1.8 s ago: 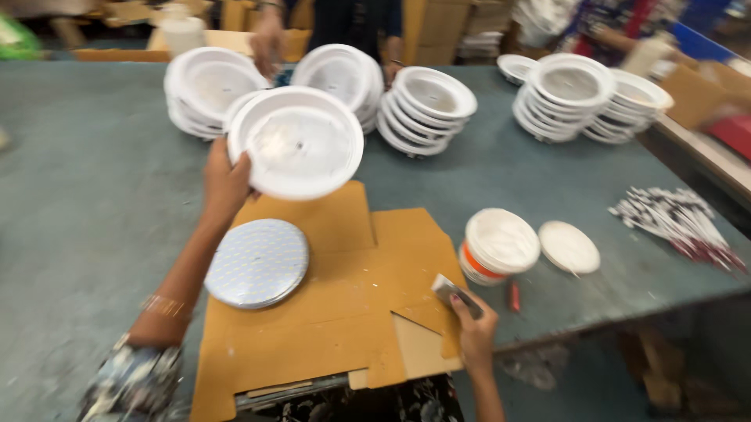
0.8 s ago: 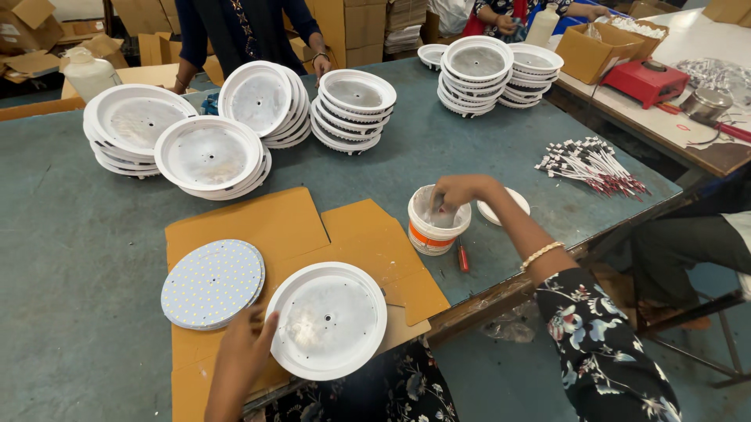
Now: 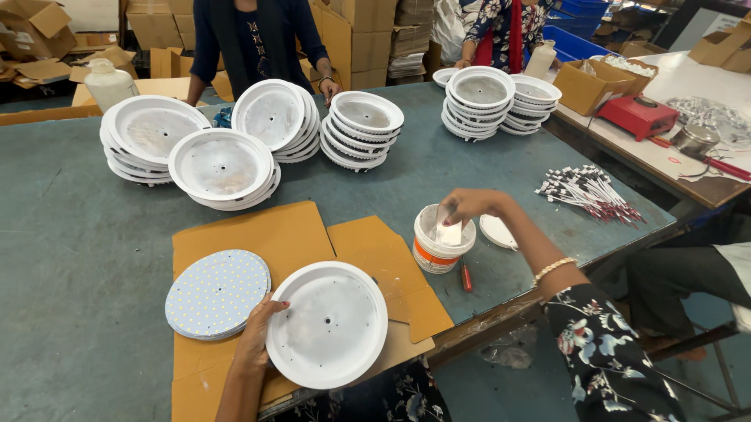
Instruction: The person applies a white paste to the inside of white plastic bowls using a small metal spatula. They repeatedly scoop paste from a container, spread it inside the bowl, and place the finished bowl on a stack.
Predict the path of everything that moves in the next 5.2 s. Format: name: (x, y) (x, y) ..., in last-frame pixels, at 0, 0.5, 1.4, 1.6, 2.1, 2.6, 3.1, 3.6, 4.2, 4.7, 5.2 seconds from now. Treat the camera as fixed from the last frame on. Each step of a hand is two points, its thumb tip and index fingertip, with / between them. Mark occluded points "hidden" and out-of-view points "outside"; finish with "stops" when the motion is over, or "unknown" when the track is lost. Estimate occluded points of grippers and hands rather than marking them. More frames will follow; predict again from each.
white round lamp housing: (327, 324) (338, 323) (340, 322) (340, 325) (342, 323) (356, 331) (359, 322) (359, 318) (364, 325) (358, 330) (352, 329)
small metal spatula: (448, 225) (435, 218) (372, 279) (347, 301) (369, 333) (377, 284) (355, 319) (381, 349) (388, 360) (386, 303) (393, 319)
left hand: (286, 304)/(289, 295) (300, 320)/(298, 295) (290, 311)/(299, 292) (290, 314)/(299, 294) (292, 301)/(309, 289) (333, 312)/(334, 286) (330, 297)/(337, 278) (320, 287)/(334, 273) (335, 311)/(338, 288) (326, 317)/(329, 291) (316, 317)/(319, 293)
right hand: (447, 226)/(442, 223) (440, 225)/(432, 208) (376, 279)/(381, 272) (367, 319)/(350, 296) (383, 342)/(364, 327) (372, 283)/(382, 293) (358, 333)/(341, 316) (408, 350)/(377, 344) (387, 364)/(381, 349) (391, 307)/(377, 295) (391, 323)/(381, 314)

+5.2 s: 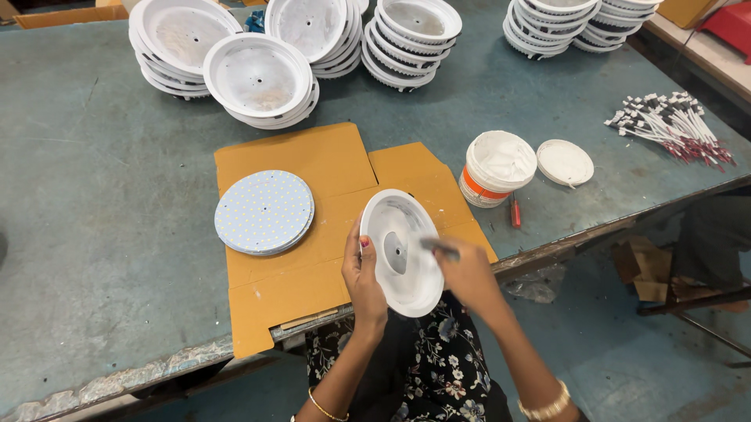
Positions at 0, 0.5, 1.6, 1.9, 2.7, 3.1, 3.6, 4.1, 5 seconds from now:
white round lamp housing: (400, 252) (406, 256) (412, 258) (411, 253) (415, 247) (410, 243) (409, 245) (416, 250) (398, 246)
small metal spatula: (439, 247) (437, 252) (410, 246) (426, 269) (436, 257) (398, 282) (396, 289) (429, 244) (492, 150)
left hand: (366, 237)/(368, 215) (368, 245)/(369, 220) (371, 232)/(378, 212) (363, 233)/(371, 214) (368, 235)/(372, 214) (359, 240)/(362, 217) (352, 231)/(363, 213) (360, 235)/(367, 217) (318, 194)/(247, 156)
right hand: (437, 251)/(427, 241) (437, 258)/(436, 249) (416, 252)/(399, 233) (431, 280)/(414, 262) (442, 261)/(431, 248) (400, 282)/(394, 274) (422, 303)/(390, 287) (432, 255)/(425, 236) (494, 158)/(500, 132)

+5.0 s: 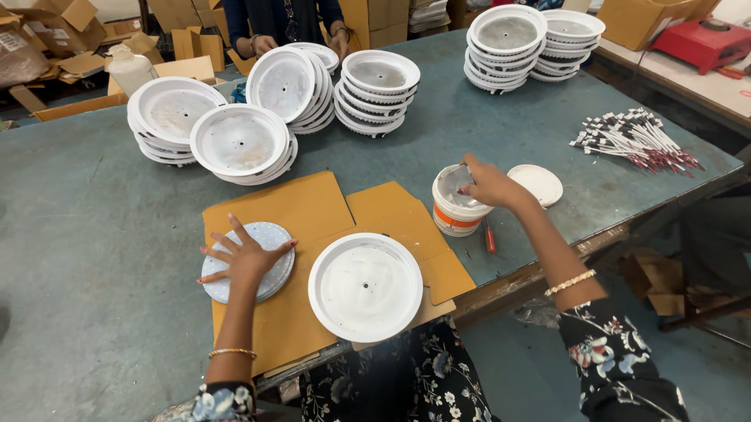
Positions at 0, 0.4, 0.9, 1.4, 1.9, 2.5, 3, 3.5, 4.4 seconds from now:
small metal spatula: (459, 183) (469, 168) (456, 184) (469, 173) (449, 187) (434, 210) (349, 268) (392, 283) (379, 307)
round LED board: (248, 260) (246, 258) (229, 253) (259, 294) (310, 308) (317, 299) (328, 297) (335, 297) (357, 298)
left hand: (298, 244)/(228, 216) (294, 252)/(234, 220) (256, 223)/(201, 207) (205, 283)/(258, 249) (261, 297)/(316, 269) (276, 291)/(324, 263) (294, 296)/(332, 265) (303, 300)/(347, 272) (338, 286)/(367, 270)
right hand: (461, 190)/(464, 166) (466, 178)/(481, 157) (458, 190)/(460, 170) (469, 178)/(482, 159) (455, 190)/(457, 173) (439, 211)/(446, 192) (362, 307)/(344, 275) (392, 291)/(387, 281) (377, 304)/(362, 284)

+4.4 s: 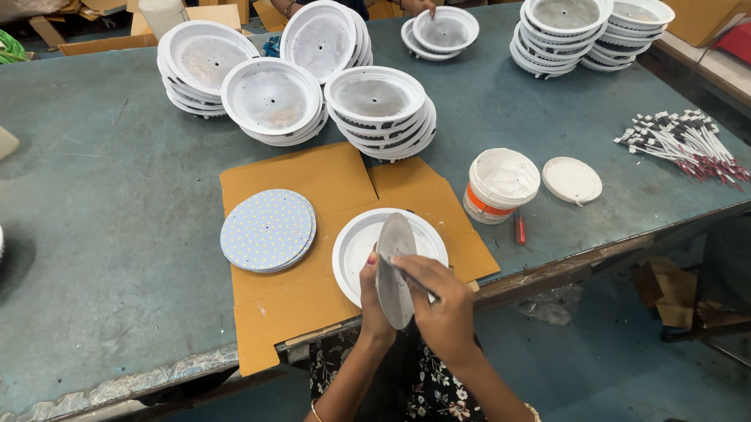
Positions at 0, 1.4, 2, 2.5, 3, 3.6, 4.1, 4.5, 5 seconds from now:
small metal spatula: (413, 281) (429, 284) (429, 283) (414, 290) (394, 266) (398, 277) (406, 252) (400, 295) (410, 302)
round LED board: (395, 270) (389, 262) (392, 259) (386, 258) (388, 267) (379, 279) (377, 280) (378, 271) (362, 267)
left hand: (369, 255)/(396, 242) (361, 261)/(379, 230) (391, 277)/(380, 216) (367, 268)/(371, 227) (355, 270)/(389, 252) (326, 268)/(357, 244) (320, 262)/(361, 239) (327, 255)/(367, 235) (308, 247)/(349, 230)
right hand: (410, 278)/(398, 256) (420, 284)/(418, 273) (424, 284)/(422, 275) (411, 293)/(403, 276) (409, 276)/(392, 254) (419, 287)/(394, 265) (426, 263)/(403, 244) (410, 303)/(389, 285) (437, 317)/(407, 299)

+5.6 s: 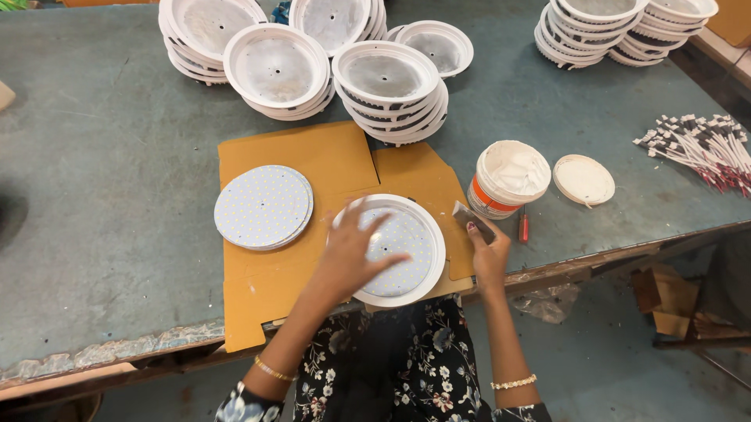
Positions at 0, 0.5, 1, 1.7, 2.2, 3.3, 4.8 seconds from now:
white round lamp housing: (387, 251) (337, 270) (11, 303) outside hidden hidden hidden
small metal spatula: (471, 220) (466, 221) (461, 218) (459, 225) (458, 220) (491, 202) (505, 156)
round LED board: (388, 251) (348, 266) (23, 300) outside hidden hidden hidden
white round lamp housing: (385, 73) (385, 73) (385, 73) (385, 73) (372, 69) (377, 246) (374, 260)
left hand: (404, 258)/(387, 215) (300, 282)/(296, 257) outside outside (338, 78)/(311, 84) (345, 263)/(334, 234) (395, 355)/(401, 341)
right hand: (470, 225)/(470, 214) (464, 226)/(466, 215) (461, 226)/(463, 217) (458, 230)/(462, 217) (457, 225)/(459, 215) (494, 208)/(494, 198) (506, 168)/(510, 141)

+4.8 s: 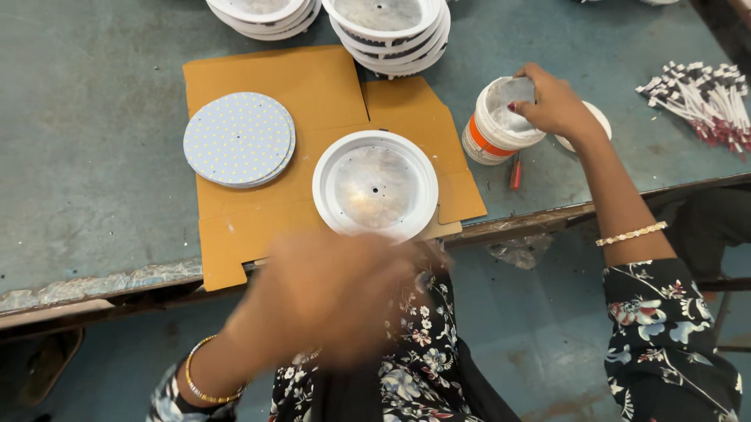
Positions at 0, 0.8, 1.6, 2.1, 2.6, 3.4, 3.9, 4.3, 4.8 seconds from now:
small metal spatula: (514, 94) (417, 146) (417, 161) (386, 133) (335, 169) (394, 176) (354, 204) (379, 165) (369, 160)
white round lamp housing: (375, 189) (365, 177) (353, 179) (350, 179) stops
left hand: (392, 291)/(399, 278) (325, 149)/(319, 175) (316, 150)/(317, 175) (317, 152)/(319, 177) (314, 151)/(319, 172) (317, 152)/(318, 176) stops
right hand: (513, 107)/(522, 77) (421, 154)/(417, 137) (414, 156)/(420, 157) (379, 137)/(388, 143) (341, 178)/(324, 165) (403, 180)/(391, 168) (345, 216)/(354, 212) (387, 165)/(378, 154) (370, 164)/(358, 153)

